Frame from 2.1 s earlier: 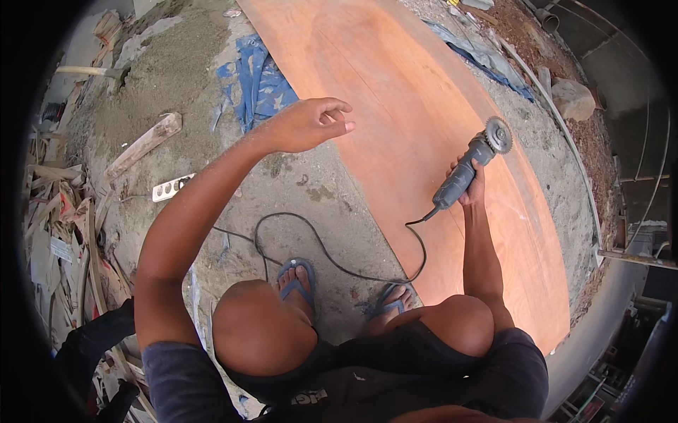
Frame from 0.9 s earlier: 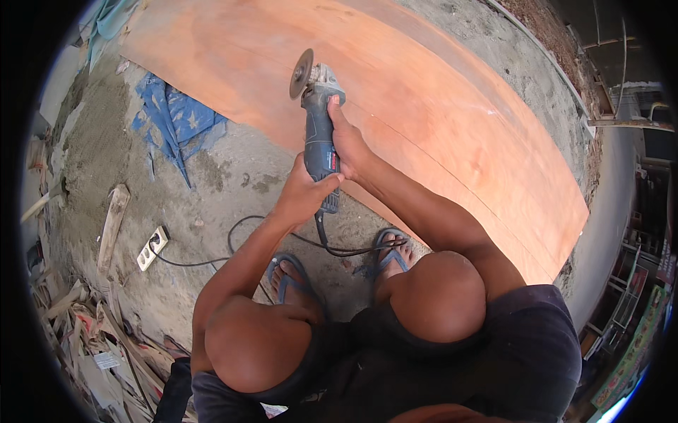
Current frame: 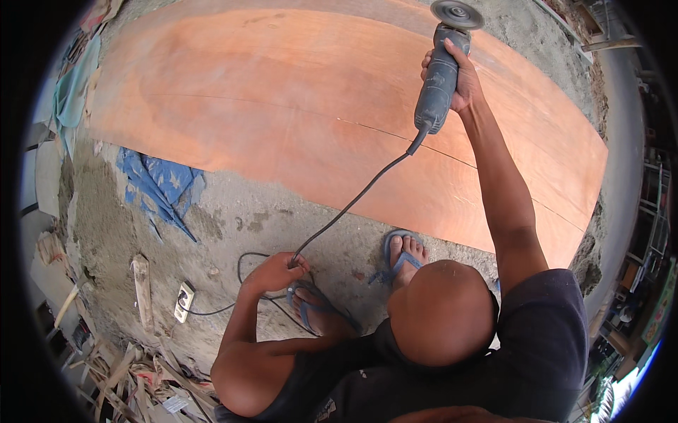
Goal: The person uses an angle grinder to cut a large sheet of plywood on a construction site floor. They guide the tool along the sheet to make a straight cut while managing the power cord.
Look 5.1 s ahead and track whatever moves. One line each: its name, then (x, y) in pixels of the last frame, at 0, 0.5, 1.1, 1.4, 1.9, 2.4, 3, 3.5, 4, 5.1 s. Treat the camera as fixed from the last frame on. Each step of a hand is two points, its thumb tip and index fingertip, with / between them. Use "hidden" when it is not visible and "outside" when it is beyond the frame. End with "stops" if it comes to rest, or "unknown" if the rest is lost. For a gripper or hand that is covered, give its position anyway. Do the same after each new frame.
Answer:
blue-grey angle grinder: (443, 67) (429, 93) (397, 91) (398, 92) (400, 92) (397, 91) (388, 88) (382, 84) (372, 84) (353, 75)
black power cord: (300, 252) (291, 244) (319, 285) (320, 290) (322, 289) (321, 288) (319, 287) stops
left hand: (301, 264)/(301, 263) (288, 250)/(282, 250) (324, 284)/(322, 275) stops
right hand: (443, 45)/(431, 53) (426, 109)/(425, 84) (399, 109)/(395, 83) (399, 110)/(395, 82) (401, 110)/(396, 80) (400, 110)/(394, 79) (390, 107)/(386, 79) (383, 103)/(378, 74) (374, 102)/(370, 76) (356, 92)/(353, 68)

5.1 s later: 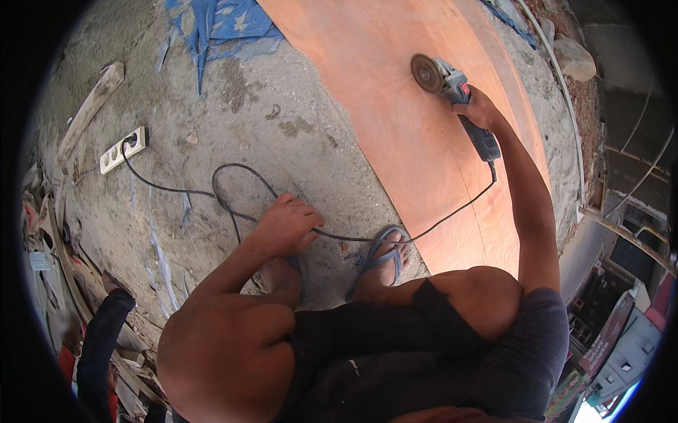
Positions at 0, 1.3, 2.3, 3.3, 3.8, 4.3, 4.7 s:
blue-grey angle grinder: (460, 97) (449, 77) (443, 64) (431, 48) (427, 41) (418, 31) (413, 24)
right hand: (454, 109)/(461, 92) (442, 89)/(449, 76) (434, 73)/(440, 60) (424, 56)/(429, 48) (418, 49)/(423, 40) (411, 40)/(415, 32) (404, 33)/(409, 28)

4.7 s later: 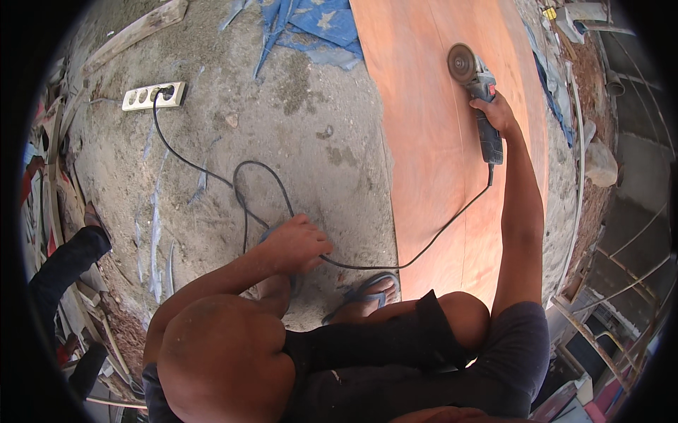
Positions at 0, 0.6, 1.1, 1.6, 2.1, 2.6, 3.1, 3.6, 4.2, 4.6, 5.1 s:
blue-grey angle grinder: (483, 96) (481, 81) (477, 70) (474, 60) (497, 98) (490, 216) (483, 217) (482, 220) (484, 228) (486, 223) (485, 220)
black power cord: (327, 260) (328, 257) (329, 257) (329, 254) (332, 261) (335, 267) (331, 266) (332, 266) (335, 267) stops
left hand: (318, 263)/(322, 253) (319, 261)/(324, 251) (319, 260)/(323, 250) (319, 258)/(323, 249) (321, 263)/(326, 255) (325, 265)/(334, 259) (326, 267)/(333, 259) (325, 267)/(333, 259) (328, 268)/(335, 261) stops
right hand: (473, 102)/(477, 97) (472, 86)/(476, 83) (468, 74)/(473, 72) (464, 63)/(468, 62) (487, 103)/(492, 98) (483, 223)/(496, 205) (476, 227)/(488, 209) (475, 228)/(486, 211) (478, 239)/(488, 222) (479, 234)/(491, 216) (478, 230)/(490, 212)

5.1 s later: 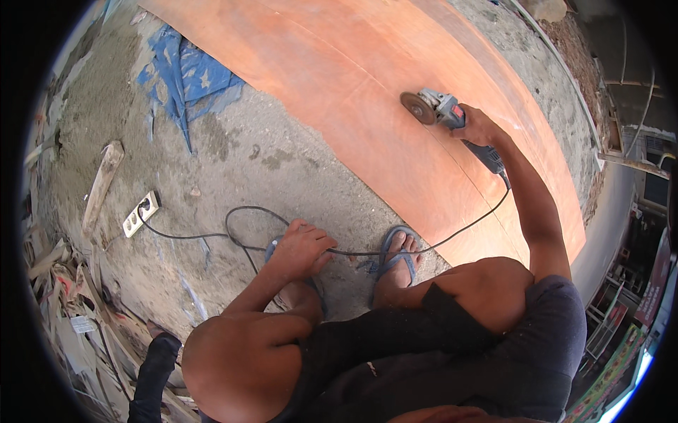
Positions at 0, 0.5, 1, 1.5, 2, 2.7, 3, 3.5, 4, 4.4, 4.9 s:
blue-grey angle grinder: (454, 121) (447, 112) (443, 105) (438, 99) (437, 98) (433, 94) (430, 91) (427, 89) (422, 84) (420, 81) (417, 77)
right hand: (453, 134)/(455, 110) (446, 124)/(449, 101) (441, 118)/(444, 97) (437, 113)/(439, 91) (436, 112)/(438, 90) (432, 108)/(433, 88) (430, 105)/(431, 85) (427, 103)/(429, 81) (421, 98)/(423, 78) (418, 96)/(420, 77) (416, 92)/(418, 73)

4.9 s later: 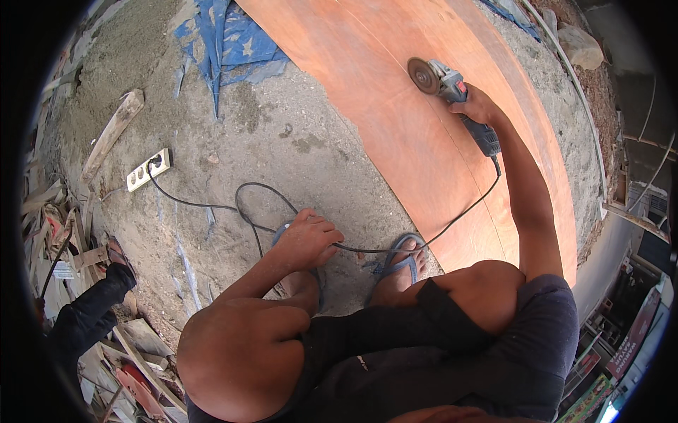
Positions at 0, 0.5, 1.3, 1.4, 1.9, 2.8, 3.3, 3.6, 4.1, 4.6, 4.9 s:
blue-grey angle grinder: (456, 95) (452, 90) (447, 83) (447, 83) (444, 80) (439, 70) (453, 90) (454, 101) (473, 97) (465, 71) (466, 67)
black power cord: (341, 247) (341, 247) (341, 247) (341, 246) (340, 246) (341, 247) (336, 244) (265, 190) (222, 189) (230, 246) (236, 189)
left hand: (333, 251)/(336, 241) (334, 251)/(337, 241) (333, 252)/(336, 241) (333, 251)/(336, 241) (333, 251)/(336, 240) (333, 251)/(336, 241) (325, 245)/(329, 235) (250, 184)/(247, 177) (171, 177)/(186, 176) (129, 174)/(150, 172) (213, 174)/(207, 180)
right hand: (452, 109)/(457, 91) (449, 104)/(453, 86) (444, 97)/(448, 79) (444, 97)/(448, 78) (442, 93)/(445, 76) (436, 83)/(439, 65) (450, 103)/(455, 83) (458, 117)/(461, 96) (470, 107)/(469, 94) (454, 80)/(457, 76) (461, 81)/(465, 69)

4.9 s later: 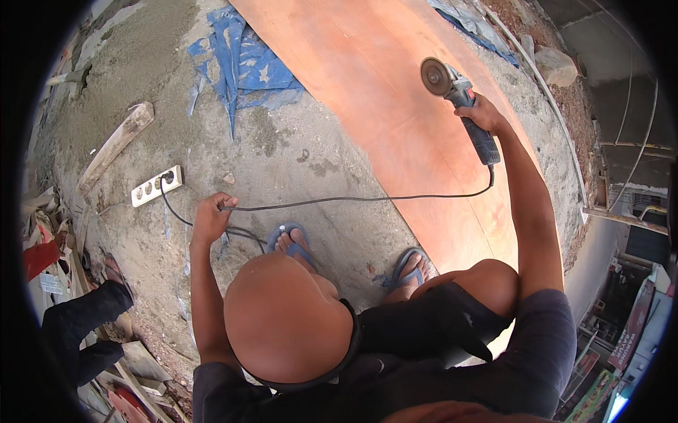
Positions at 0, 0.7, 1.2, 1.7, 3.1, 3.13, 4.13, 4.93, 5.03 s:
blue-grey angle grinder: (463, 102) (453, 118) (442, 111) (440, 109) (436, 106) (436, 106) (430, 95) (426, 91) (425, 91)
black power cord: (254, 208) (286, 213) (305, 198) stops
left hand: (232, 192)/(224, 198) (285, 219)/(280, 214) (306, 191)/(293, 194) (306, 191)/(295, 194) stops
right hand: (459, 115)/(461, 103) (451, 127)/(455, 115) (439, 122)/(446, 106) (438, 119)/(443, 106) (434, 116)/(439, 103) (433, 115)/(438, 102) (429, 105)/(433, 92) (425, 101)/(430, 89) (424, 101)/(429, 89)

